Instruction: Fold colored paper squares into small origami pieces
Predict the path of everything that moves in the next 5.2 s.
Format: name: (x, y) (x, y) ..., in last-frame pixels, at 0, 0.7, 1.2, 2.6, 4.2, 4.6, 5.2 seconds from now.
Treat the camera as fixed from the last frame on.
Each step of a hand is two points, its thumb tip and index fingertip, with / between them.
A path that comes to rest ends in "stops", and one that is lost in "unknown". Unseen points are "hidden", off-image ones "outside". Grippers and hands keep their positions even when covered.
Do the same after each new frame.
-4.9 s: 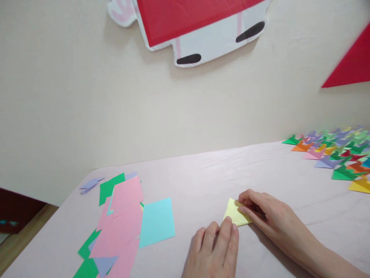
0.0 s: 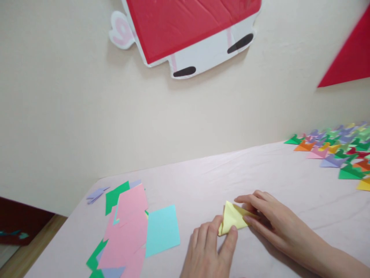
pale yellow origami paper: (234, 219) (239, 222) (241, 224) (247, 221) stops
left hand: outside/(235, 228) outside/(239, 231) outside/(245, 236) (242, 247)/(250, 232) (238, 250)/(242, 240) unknown
right hand: (245, 214)/(235, 207) (249, 215)/(247, 222) (250, 215)/(251, 227) (261, 210)/(251, 208) (261, 223)/(245, 208) (254, 228)/(242, 207) (270, 216)/(249, 208)

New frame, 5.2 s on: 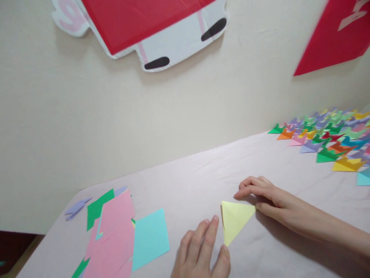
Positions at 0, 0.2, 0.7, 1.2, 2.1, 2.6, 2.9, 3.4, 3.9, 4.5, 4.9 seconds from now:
pale yellow origami paper: (235, 218) (236, 228) (246, 241) (237, 226) stops
left hand: (219, 251)/(222, 249) (219, 251)/(222, 244) (223, 253)/(227, 232) (216, 250)/(223, 234) (240, 257)/(240, 242) (239, 254)/(239, 239) (234, 257)/(238, 242) (234, 260)/(238, 242) (234, 260)/(238, 242) (233, 258)/(237, 244) (229, 256)/(228, 249)
right hand: (257, 208)/(237, 203) (249, 219)/(232, 213) (252, 225)/(255, 238) (246, 225)/(254, 238) (236, 214)/(242, 221) (234, 211)/(240, 220) (234, 211)/(240, 220) (235, 211)/(238, 219) (239, 227)/(230, 217) (256, 229)/(229, 212) (266, 230)/(231, 209)

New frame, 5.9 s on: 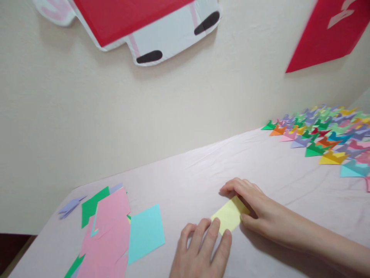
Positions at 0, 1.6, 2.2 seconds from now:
pale yellow origami paper: (230, 216) (211, 233) (221, 221)
left hand: (220, 247)/(228, 234) (206, 236)/(213, 227) (200, 240)/(218, 228)
right hand: (249, 217)/(223, 199) (230, 264)/(212, 264) (231, 232)/(231, 245)

